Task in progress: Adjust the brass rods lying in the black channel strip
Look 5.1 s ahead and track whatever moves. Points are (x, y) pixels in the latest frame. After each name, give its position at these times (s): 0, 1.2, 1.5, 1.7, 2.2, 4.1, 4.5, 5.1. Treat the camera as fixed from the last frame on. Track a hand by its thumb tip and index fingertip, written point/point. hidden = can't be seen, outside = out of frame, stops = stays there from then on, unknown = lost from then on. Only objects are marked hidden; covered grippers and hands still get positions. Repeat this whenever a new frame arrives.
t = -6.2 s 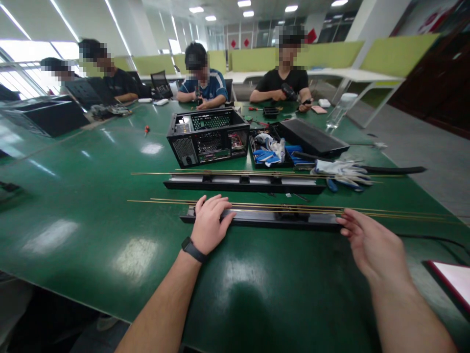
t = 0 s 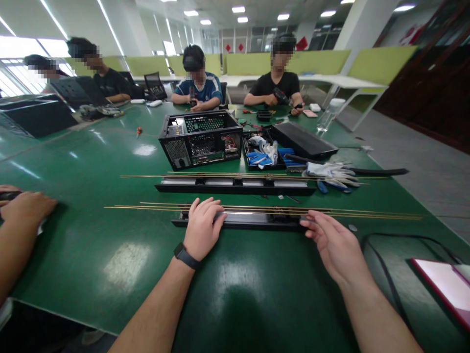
long thin brass rod: (246, 210) (216, 209) (218, 209) (220, 210) (222, 209) hidden (213, 207) (211, 209)
left hand: (223, 214)/(224, 212) (224, 215)/(224, 213) (226, 216)/(227, 212) (233, 217)/(234, 212) (253, 223)/(254, 213) (239, 218)/(240, 208) stops

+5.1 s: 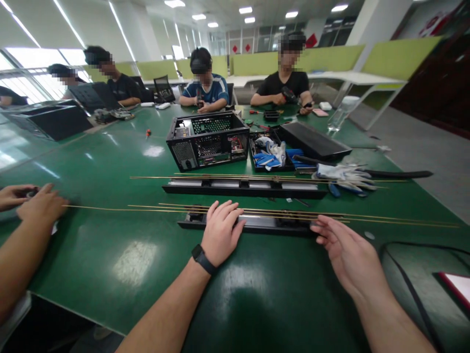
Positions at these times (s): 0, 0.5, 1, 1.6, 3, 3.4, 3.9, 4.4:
long thin brass rod: (217, 212) (216, 211) (218, 211) (223, 212) (253, 213) (260, 213) (265, 214) (275, 213)
right hand: (326, 220)/(320, 218) (329, 219)/(323, 219) (330, 219)/(326, 217) (335, 219)/(332, 218) (346, 220)/(347, 217) (344, 220)/(345, 217) (341, 220)/(338, 218) (347, 221)/(349, 219)

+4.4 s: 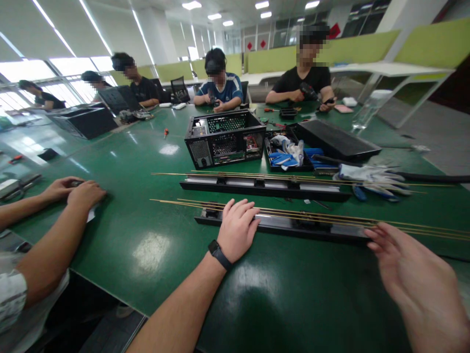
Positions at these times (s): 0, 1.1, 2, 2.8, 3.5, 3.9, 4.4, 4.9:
long thin brass rod: (292, 215) (313, 217) (320, 218) stops
right hand: (376, 227)/(378, 225) (370, 225)/(370, 224) (378, 225)/(377, 225) (378, 225)/(377, 224) (381, 224)/(381, 224) (382, 225)/(384, 225) (388, 226)/(391, 225) (388, 225)/(389, 225)

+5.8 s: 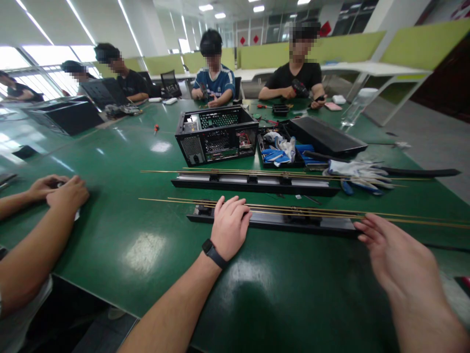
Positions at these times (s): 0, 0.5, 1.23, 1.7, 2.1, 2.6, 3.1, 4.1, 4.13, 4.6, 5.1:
long thin brass rod: (306, 211) (305, 211) (304, 211) (303, 211) (302, 211) (302, 210) (300, 211) stops
left hand: (249, 213)/(251, 213) (248, 213)/(249, 213) (249, 213)/(248, 213) (248, 213)/(247, 213) (248, 213)/(247, 213) (249, 211)/(242, 204) (242, 209)/(239, 204) (242, 211)/(234, 202) (242, 211)/(234, 202) (242, 210)/(231, 200) (241, 210)/(228, 197)
right hand: (368, 215)/(369, 216) (366, 215)/(366, 216) (365, 217)/(365, 215) (366, 216)/(365, 215) (364, 217)/(363, 215) (363, 218)/(363, 215) (363, 217)/(362, 215) (361, 220)/(362, 216) stops

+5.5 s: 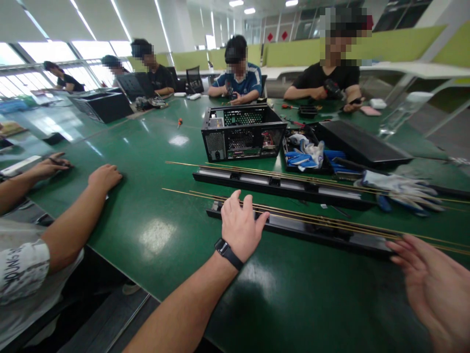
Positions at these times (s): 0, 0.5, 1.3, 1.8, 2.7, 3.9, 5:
long thin brass rod: (322, 221) (321, 222) (319, 221) (318, 221) (318, 221) (316, 223) (310, 223)
left hand: (264, 212)/(251, 197) (264, 212)/(252, 199) (244, 213)/(254, 203) stops
right hand: (403, 240)/(406, 238) (400, 241)/(405, 237) (396, 241)/(404, 238) (400, 243)/(404, 240) (397, 245)/(401, 240) (294, 228)/(289, 217) (298, 224)/(290, 216)

